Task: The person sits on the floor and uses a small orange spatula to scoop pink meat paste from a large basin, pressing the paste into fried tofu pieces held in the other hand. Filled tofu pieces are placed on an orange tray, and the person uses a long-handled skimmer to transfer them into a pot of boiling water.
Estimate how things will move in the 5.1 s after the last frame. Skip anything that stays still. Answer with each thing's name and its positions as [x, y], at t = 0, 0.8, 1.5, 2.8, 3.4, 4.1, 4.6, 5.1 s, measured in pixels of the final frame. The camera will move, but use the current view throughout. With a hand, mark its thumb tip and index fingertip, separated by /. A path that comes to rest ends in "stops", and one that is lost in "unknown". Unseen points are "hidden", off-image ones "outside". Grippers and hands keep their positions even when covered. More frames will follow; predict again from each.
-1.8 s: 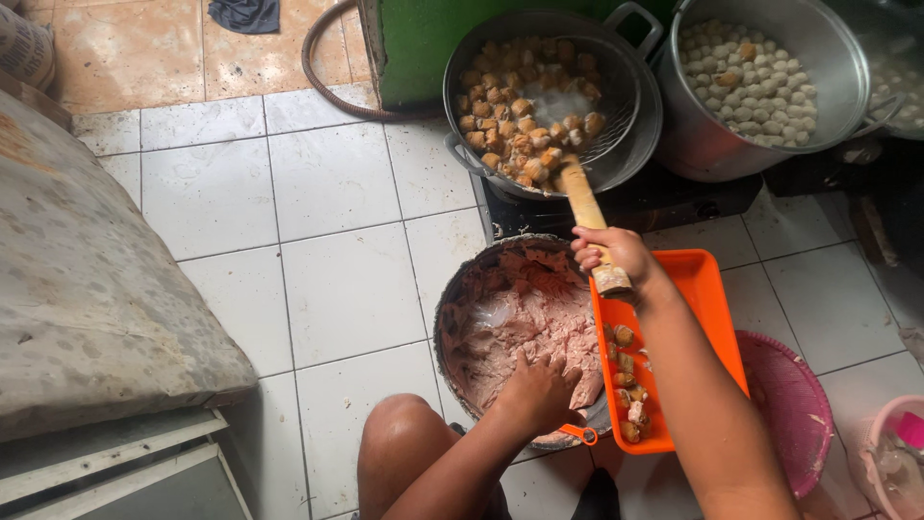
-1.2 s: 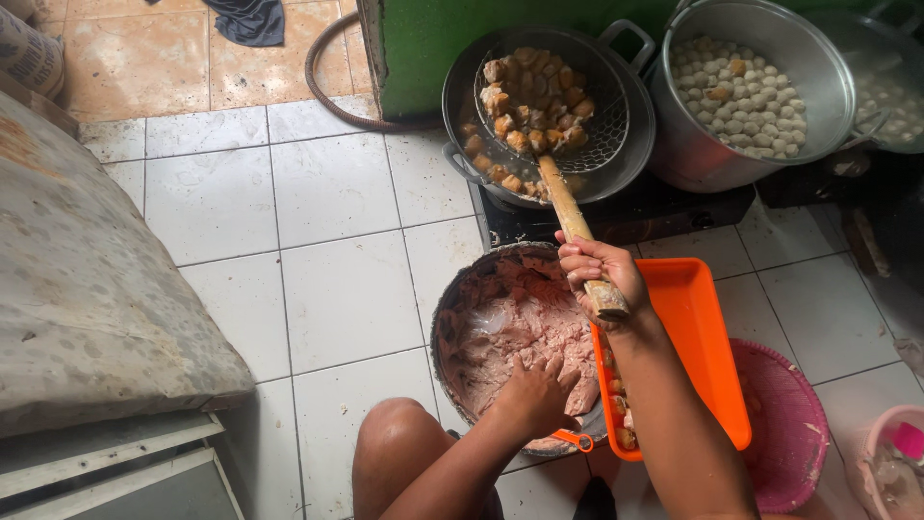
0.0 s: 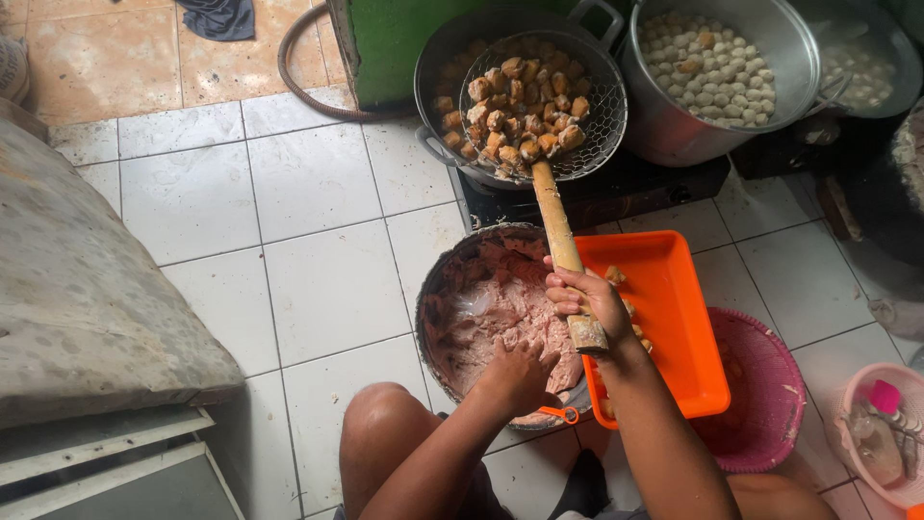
wire skimmer with wooden handle: [544, 181] [544, 177] [576, 190] outside outside outside outside outside
batch of boiled stuffed tofu: [525, 110] [522, 104] [550, 112] outside outside outside stops
left hand: [562, 408]/[555, 350] [551, 401]/[545, 346] [551, 408]/[548, 353] [542, 429]/[553, 376] [533, 425]/[538, 375] [536, 429]/[541, 375] [524, 426]/[526, 374] [528, 426]/[529, 374]
right hand: [562, 266]/[545, 258] [561, 270]/[542, 256] [595, 291]/[573, 275] outside outside outside outside outside

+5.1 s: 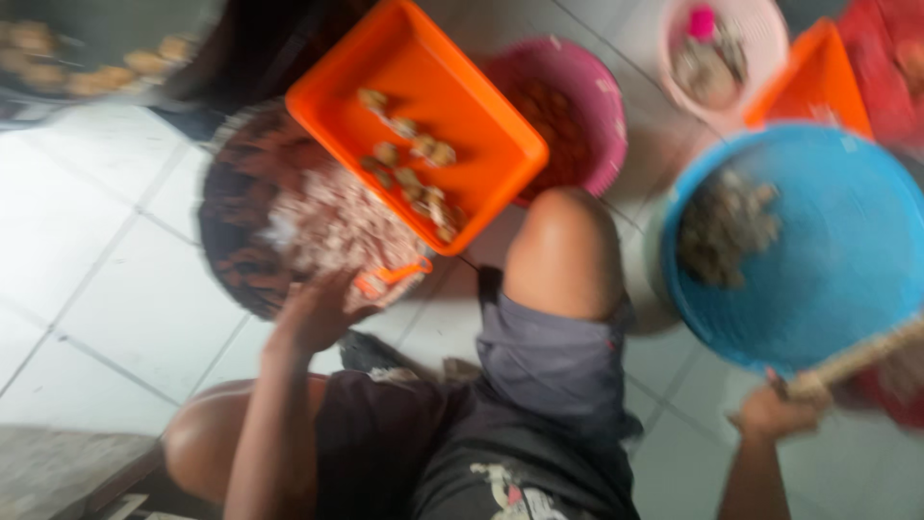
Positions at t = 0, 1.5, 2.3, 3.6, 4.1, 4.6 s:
wire skimmer with wooden handle: [881, 350] outside [45, 79] [18, 8] [70, 45] [56, 45]
left hand: [377, 308]/[355, 261] [443, 285]/[418, 242] [435, 284]/[406, 232] [438, 289]/[411, 243] [434, 298]/[407, 252] [437, 298]/[409, 249]
right hand: [826, 367]/[832, 359] [262, 81]/[266, 63] outside/[84, 46] [145, 53]/[130, 72] [235, 135]/[214, 137] [256, 164]/[224, 158]

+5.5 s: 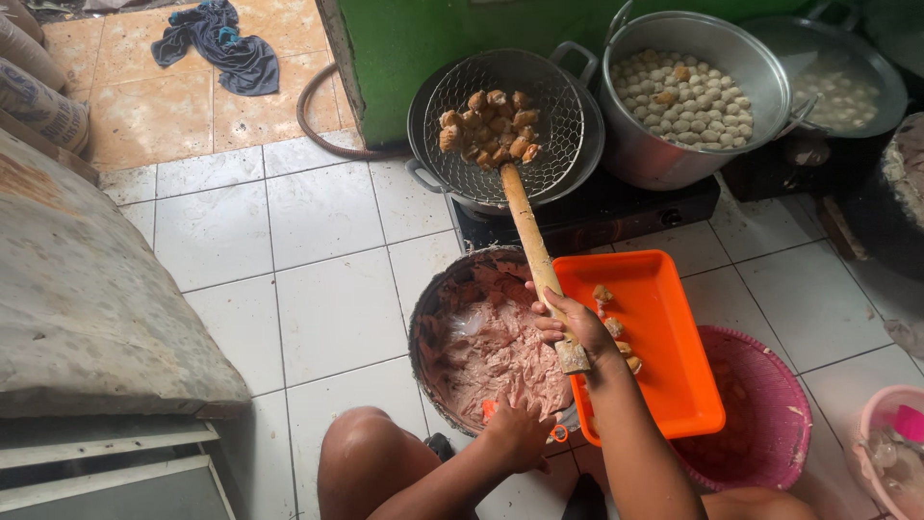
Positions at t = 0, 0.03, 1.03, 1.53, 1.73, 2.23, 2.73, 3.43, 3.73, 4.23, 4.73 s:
wire skimmer with wooden handle: [513, 181] [513, 181] [511, 179] [512, 179] [514, 180] [626, 197] outside outside outside outside outside
smaller batch of boiled stuffed tofu: [491, 129] [490, 128] [490, 127] [491, 126] [496, 128] [618, 127] outside outside outside hidden hidden
left hand: [555, 478]/[555, 416] [555, 478]/[554, 416] [557, 478]/[557, 412] [557, 475]/[556, 410] [554, 470]/[552, 405] [553, 474]/[553, 410] [549, 470]/[554, 412] [533, 478]/[550, 428] [532, 475]/[548, 424] [534, 470]/[539, 415] [500, 467]/[504, 413]
right hand: [542, 280]/[518, 278] [542, 280]/[518, 278] [542, 284]/[518, 279] [531, 289]/[515, 277] [532, 295]/[516, 277] [683, 388]/[648, 355] outside outside outside outside [776, 501]/[819, 501]

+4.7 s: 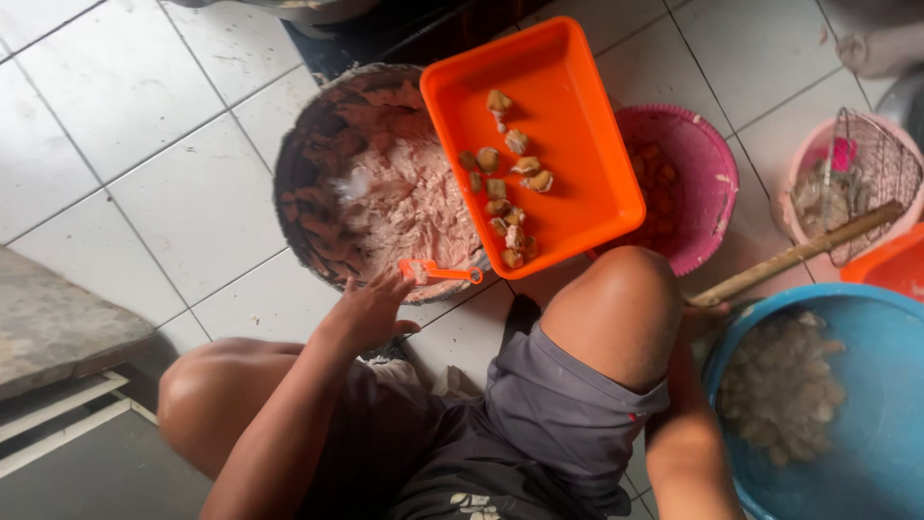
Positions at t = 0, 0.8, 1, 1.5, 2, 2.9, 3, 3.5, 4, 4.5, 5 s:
wire skimmer with wooden handle: [866, 224] [823, 233] stops
small orange spatula: [433, 272] [433, 272] [433, 272] [433, 272] [433, 272] [408, 272] [420, 269] [383, 258] [310, 239] [348, 215] [481, 200]
fried tofu piece: hidden hidden hidden hidden [721, 189] [206, 229] [219, 227] [247, 242] [213, 267] [299, 237] [472, 260]
left hand: [418, 329]/[413, 274] [432, 324]/[425, 271] [435, 326]/[430, 273] [433, 360]/[426, 307] [430, 335]/[430, 280] [148, 236]/[178, 212] [141, 247]/[176, 210] [173, 238]/[185, 239] [171, 256]/[145, 250] [286, 227]/[282, 226] [480, 257]/[482, 253]
right hand: [696, 277]/[737, 267] [649, 254]/[648, 240] [646, 257]/[643, 245] [643, 247]/[639, 238] [713, 180]/[723, 172] [424, 263]/[420, 250] [438, 271]/[447, 261] [388, 265]/[402, 246] [306, 240]/[323, 253] [364, 244]/[364, 237] [467, 260]/[479, 236]

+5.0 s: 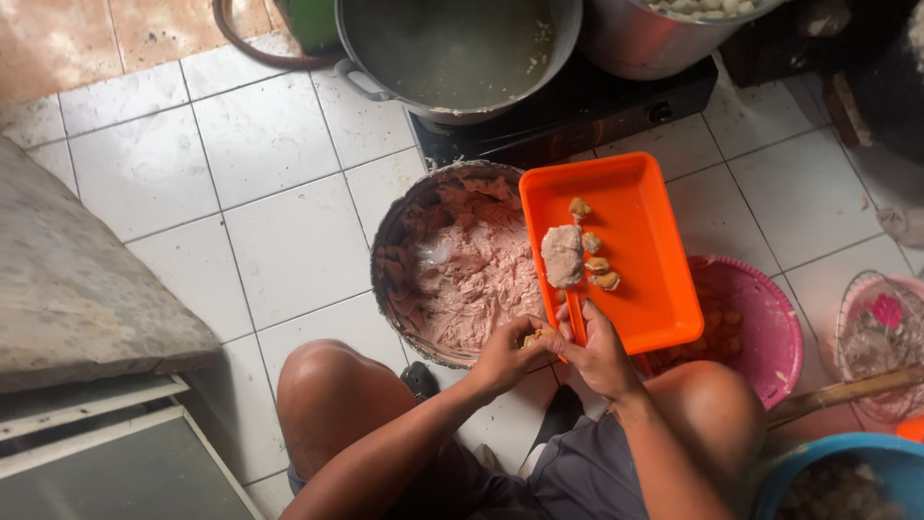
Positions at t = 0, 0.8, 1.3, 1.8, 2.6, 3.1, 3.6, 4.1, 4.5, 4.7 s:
small orange spatula: [569, 286] [538, 298] [542, 289] [541, 306] [560, 291] [820, 318] [779, 340] [727, 320] [771, 261] [677, 248]
fried tofu piece: [536, 339] [501, 276] [515, 281] [500, 292] [491, 303] [562, 252] [586, 221] stops
fried tofu piece: hidden hidden hidden hidden hidden hidden hidden hidden [696, 297] [641, 324]
left hand: [551, 337]/[551, 334] [502, 289]/[503, 281] [505, 308]/[507, 274] [506, 302]/[502, 287] [497, 313]/[493, 296] [587, 299]/[575, 261] [550, 309]/[548, 287] [519, 367]/[518, 352] [587, 356]/[594, 334] [662, 356]/[652, 305]
right hand: [543, 337]/[557, 318] [558, 324]/[541, 336] [563, 311]/[562, 294] [566, 325]/[566, 305] [581, 319]/[574, 311] [801, 337]/[775, 340] [738, 327]/[740, 339] [730, 317]/[724, 307] [712, 293]/[737, 301] [664, 318]/[694, 324]

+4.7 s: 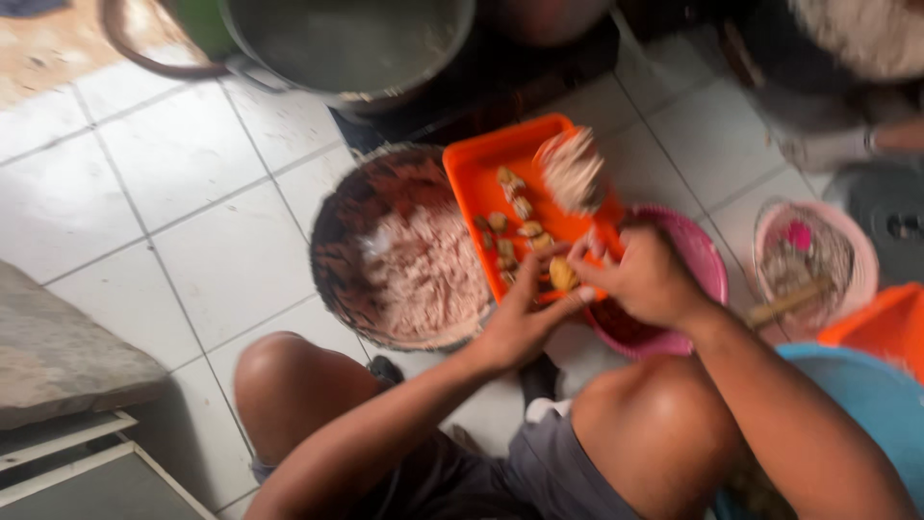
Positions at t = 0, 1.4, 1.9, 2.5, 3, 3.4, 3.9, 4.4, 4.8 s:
small orange spatula: [585, 195] [526, 207] [520, 247] [494, 253] [581, 223] [488, 273] [408, 307] [402, 325] [402, 325]
orange rectangular tray: [531, 205] [531, 205] [531, 205] [531, 205] [531, 205] [531, 205] [531, 205] [535, 217] [568, 169]
fried tofu piece: [563, 272] [499, 227] [425, 203] [456, 212] [514, 263] [479, 252] stops
left hand: [581, 296]/[569, 252] [519, 256]/[478, 187] [444, 221]/[425, 172] [465, 241]/[411, 170] [515, 266]/[500, 252] [381, 225]/[351, 177] [380, 234]/[366, 201] [382, 236]/[377, 209] [391, 235]/[386, 211]
right hand: [580, 261]/[606, 262] [565, 239]/[562, 210] [570, 274]/[563, 243] [544, 304]/[524, 302] [597, 269]/[564, 289] [527, 322]/[522, 327] [443, 309]/[446, 292] [542, 278]/[543, 255] [574, 262]/[589, 215]

